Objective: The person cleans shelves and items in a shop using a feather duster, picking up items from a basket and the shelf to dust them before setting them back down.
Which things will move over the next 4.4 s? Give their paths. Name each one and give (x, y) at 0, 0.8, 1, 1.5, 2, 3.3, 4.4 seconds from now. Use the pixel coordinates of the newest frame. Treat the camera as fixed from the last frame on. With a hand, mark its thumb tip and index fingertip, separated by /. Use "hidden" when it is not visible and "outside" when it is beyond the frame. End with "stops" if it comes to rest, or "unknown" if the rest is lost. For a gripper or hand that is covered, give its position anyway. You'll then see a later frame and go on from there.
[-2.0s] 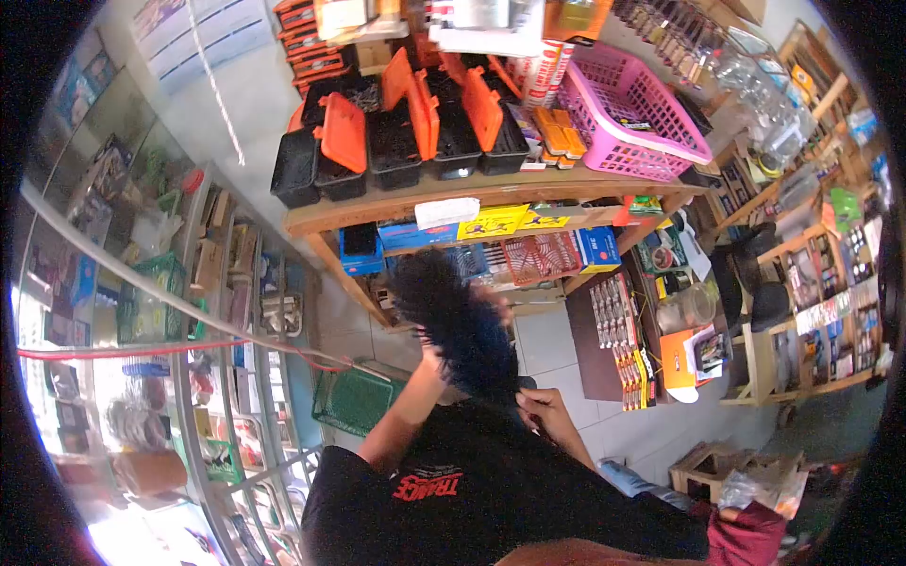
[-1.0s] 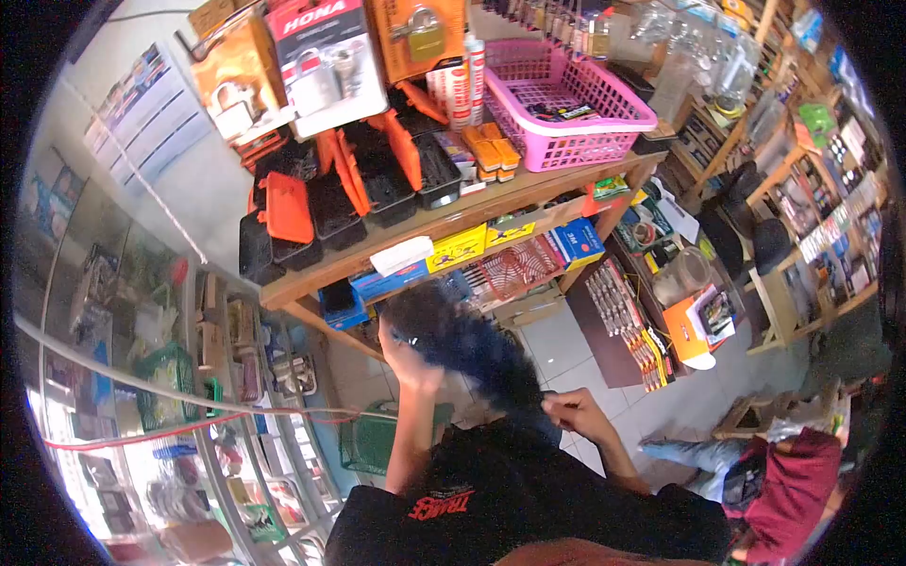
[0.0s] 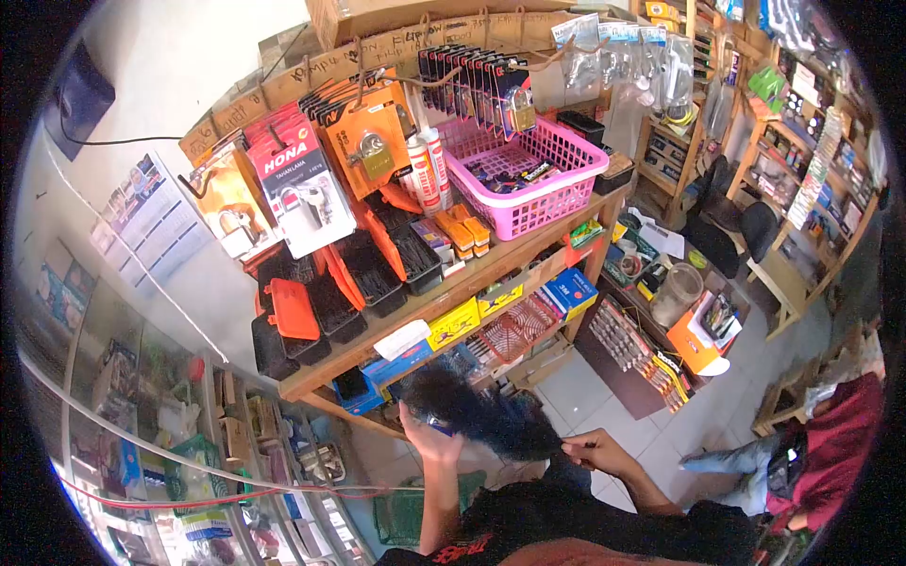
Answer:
black and blue feather duster: (493, 420) (491, 424) (489, 428) (494, 444) (495, 463) (530, 397) (577, 378)
left hand: (398, 403)/(429, 376) (394, 418)/(422, 393) (396, 419)/(422, 395) (413, 416)/(435, 391) (422, 418)/(445, 396) (454, 361)/(496, 344) (543, 374)/(559, 346)
right hand: (565, 450)/(557, 448) (561, 458)/(555, 461) (560, 457)/(554, 457) (570, 465)/(561, 462) (571, 473)/(563, 475) (580, 456)/(584, 472) (643, 396)/(655, 404)

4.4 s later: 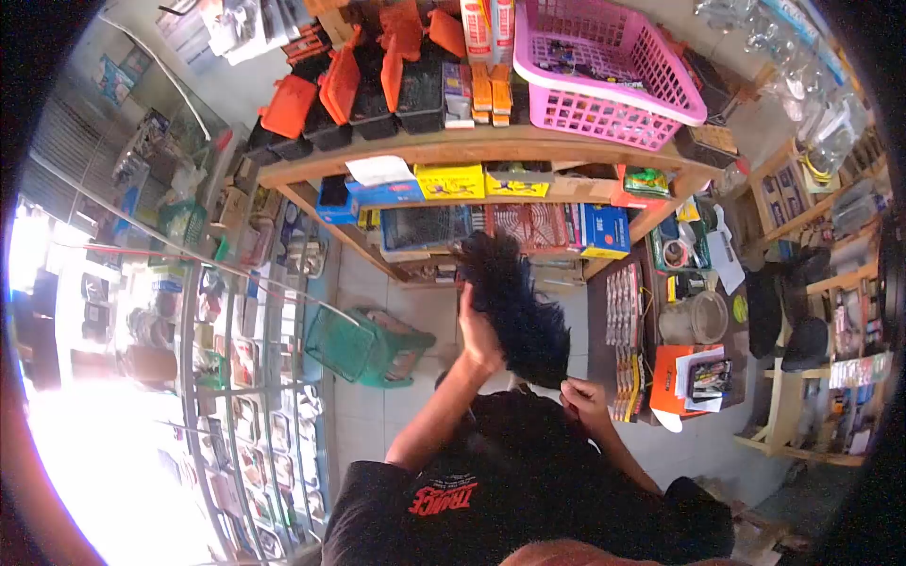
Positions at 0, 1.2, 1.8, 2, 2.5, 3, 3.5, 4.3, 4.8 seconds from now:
black and blue feather duster: (520, 314) (500, 329) (519, 302) (536, 306) (560, 283) (561, 281) (510, 295) (631, 84) (633, 55)
brass padlock on dark blue card: hidden hidden hidden hidden hidden hidden (480, 227) (432, 266) (439, 273)
left hand: (471, 283)/(509, 267) (408, 276)/(442, 243) (445, 251)/(504, 225) (446, 228)/(505, 212) (491, 189)/(543, 178) (500, 184)/(553, 186) (449, 218)/(471, 201) (408, 253)/(426, 247) (431, 262)/(439, 254)
right hand: (563, 387)/(567, 405) (581, 376)/(587, 388) (585, 367)/(587, 382) (605, 363)/(609, 378) (614, 361)/(617, 380) (616, 362)/(619, 388) (584, 353)/(592, 374) (663, 239)/(672, 173) (698, 83)/(715, 66)

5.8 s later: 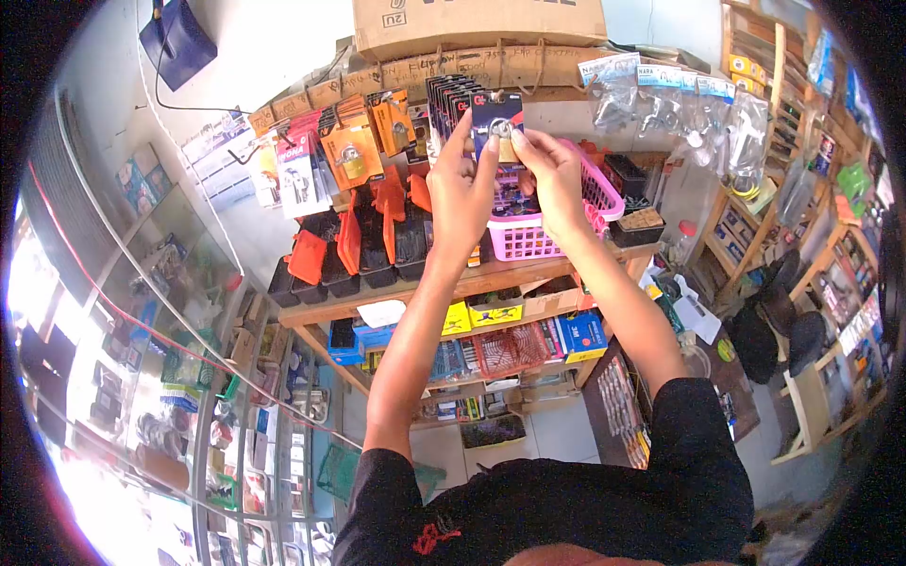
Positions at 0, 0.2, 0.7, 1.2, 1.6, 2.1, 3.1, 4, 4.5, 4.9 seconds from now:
black and blue feather duster: (542, 186) (542, 186) (542, 186) (549, 189) (546, 156) (558, 147) (569, 128) (575, 129) (576, 125) (559, 129)
small padlock on blue card: hidden hidden hidden hidden hidden hidden (523, 204) (521, 165) (557, 169) (581, 359)
left hand: (492, 147)/(468, 118) (486, 155)/(460, 129) (462, 262)/(465, 250) (458, 254)/(467, 251) (520, 172)/(528, 175) (531, 210)/(518, 206) (526, 210)/(519, 194) (521, 158)/(515, 151) (546, 162)/(542, 168) (590, 368)/(584, 356)
right hand: (518, 137)/(508, 139) (509, 143)/(500, 145) (520, 146)/(525, 147) (577, 208)/(578, 195) (575, 189)/(575, 177) (583, 186)/(582, 168) (604, 173)/(596, 166) (602, 173)/(595, 166) (601, 175)/(596, 167) (591, 183)/(587, 172)

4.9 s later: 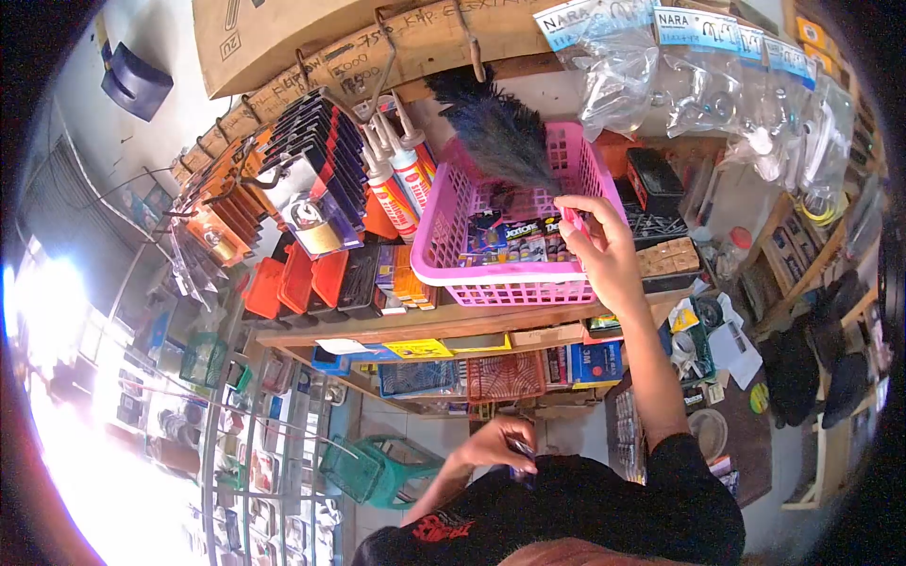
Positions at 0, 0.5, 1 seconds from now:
black and blue feather duster: (505, 137) (499, 169) (563, 287)
small padlock on blue card: (521, 460) (521, 488) (496, 433)
left hand: (528, 473)/(528, 456) (532, 464)/(537, 482) (473, 411)/(500, 416)
right hand: (564, 229)/(562, 206) (583, 299)/(584, 276) (585, 418)/(586, 401)

